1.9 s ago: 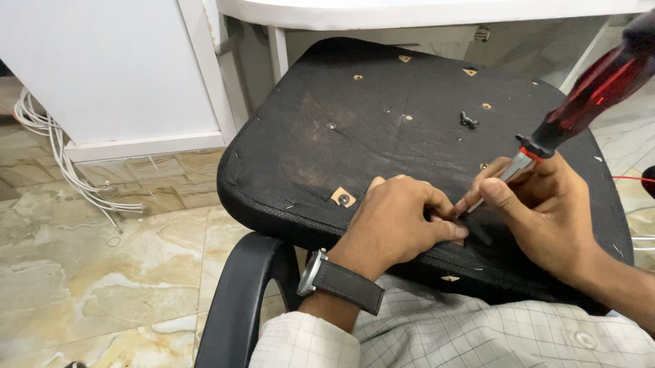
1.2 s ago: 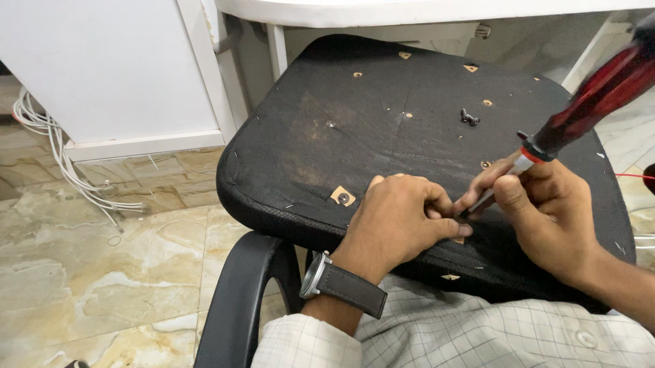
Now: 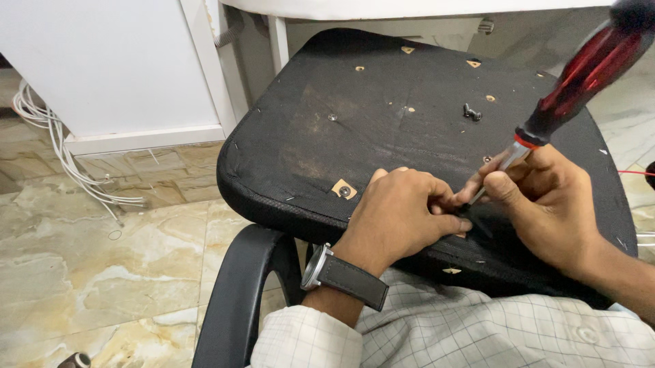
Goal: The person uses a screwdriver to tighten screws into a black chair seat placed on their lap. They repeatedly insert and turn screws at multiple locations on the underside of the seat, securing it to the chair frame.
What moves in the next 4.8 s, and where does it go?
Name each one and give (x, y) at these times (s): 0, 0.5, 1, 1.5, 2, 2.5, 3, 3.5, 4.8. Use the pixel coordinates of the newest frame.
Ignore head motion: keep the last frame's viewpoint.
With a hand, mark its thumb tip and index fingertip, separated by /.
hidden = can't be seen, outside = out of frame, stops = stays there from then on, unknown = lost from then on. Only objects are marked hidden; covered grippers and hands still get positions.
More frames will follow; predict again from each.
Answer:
red and black screwdriver: (545, 119) (536, 114) (525, 111) (537, 116) (527, 112) (524, 111) (533, 113) (531, 113) (555, 119)

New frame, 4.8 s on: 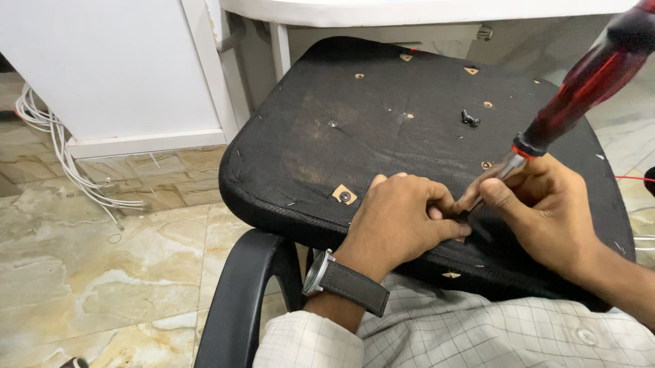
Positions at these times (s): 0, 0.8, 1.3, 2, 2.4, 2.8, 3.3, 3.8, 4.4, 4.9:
red and black screwdriver: (550, 125) (536, 121) (528, 123) (527, 122) (534, 125) (552, 129) (549, 128) (547, 128) stops
left hand: (471, 238)/(452, 223) (470, 237)/(453, 222) (470, 238)/(450, 224) (473, 238)/(450, 227) (467, 239)/(446, 229) (468, 240)/(449, 223) (469, 241)/(451, 227) (468, 242)/(449, 225) (465, 241)/(441, 230) (469, 241)/(453, 224)
right hand: (489, 184)/(485, 177) (500, 174)/(476, 162) (485, 186)/(478, 171) (496, 174)/(480, 170) (488, 182)/(479, 176) (491, 183)/(486, 179) stops

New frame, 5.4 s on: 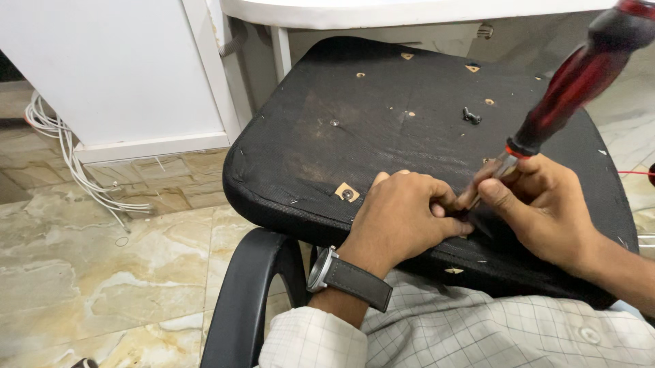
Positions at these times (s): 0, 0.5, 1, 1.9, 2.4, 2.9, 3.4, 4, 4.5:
red and black screwdriver: (541, 122) (522, 107) (542, 114) (532, 120) (534, 115) (536, 115) (542, 119) (555, 123) (542, 117)
right hand: (487, 186)/(477, 180) (503, 168)/(471, 164) (491, 174)/(489, 164) (489, 184)/(480, 186) (488, 182)/(476, 176) (490, 182)/(477, 175) (483, 189)/(483, 178) (488, 187)/(488, 177) (492, 180)/(480, 179)

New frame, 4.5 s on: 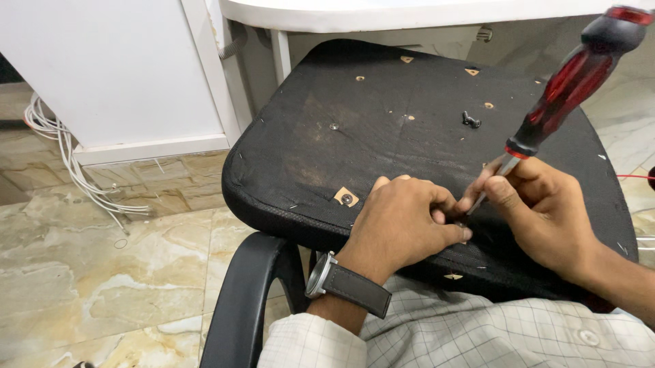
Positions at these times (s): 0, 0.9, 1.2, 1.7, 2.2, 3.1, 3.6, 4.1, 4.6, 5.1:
red and black screwdriver: (541, 120) (532, 119) (550, 126) (526, 115) (529, 118) (544, 124) (542, 121) (541, 121) (538, 120) (533, 118)
right hand: (491, 183)/(480, 182) (489, 186)/(478, 177) (490, 186)/(484, 180) (490, 179)/(474, 175) (487, 183)/(476, 176) (488, 187)/(481, 180) (490, 183)/(481, 177) (491, 178)/(479, 175) (490, 181)/(482, 176) (505, 173)/(476, 169)

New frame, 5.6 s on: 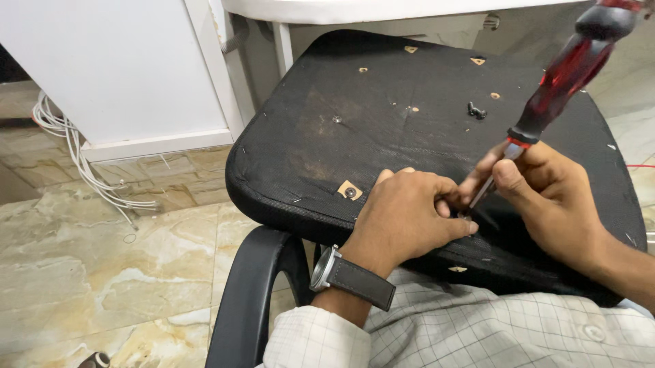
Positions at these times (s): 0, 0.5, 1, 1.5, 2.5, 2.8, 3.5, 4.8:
red and black screwdriver: (540, 111) (537, 115) (534, 122) (531, 118) (537, 119) (549, 123) (517, 117) (535, 113)
right hand: (500, 168)/(483, 167) (493, 180)/(483, 173) (492, 184)/(482, 172) (489, 179)/(481, 172) (499, 180)/(479, 171) (493, 179)/(492, 171) (491, 180)/(480, 174) (499, 177)/(473, 165)

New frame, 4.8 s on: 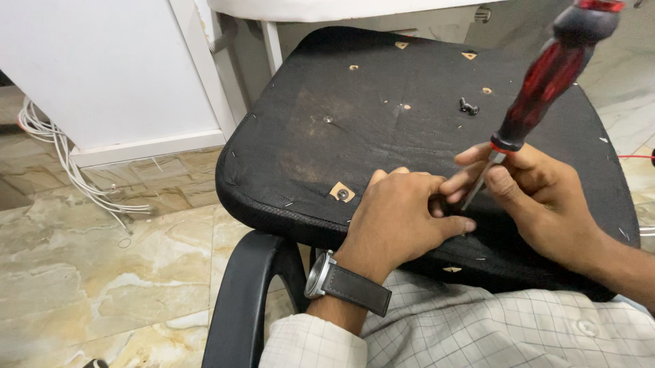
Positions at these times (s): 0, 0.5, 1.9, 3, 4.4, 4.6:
right hand: (491, 175)/(465, 164) (490, 176)/(470, 166) (485, 176)/(474, 170) (482, 173)/(470, 170) (477, 189)/(471, 183) (476, 180)/(470, 182)

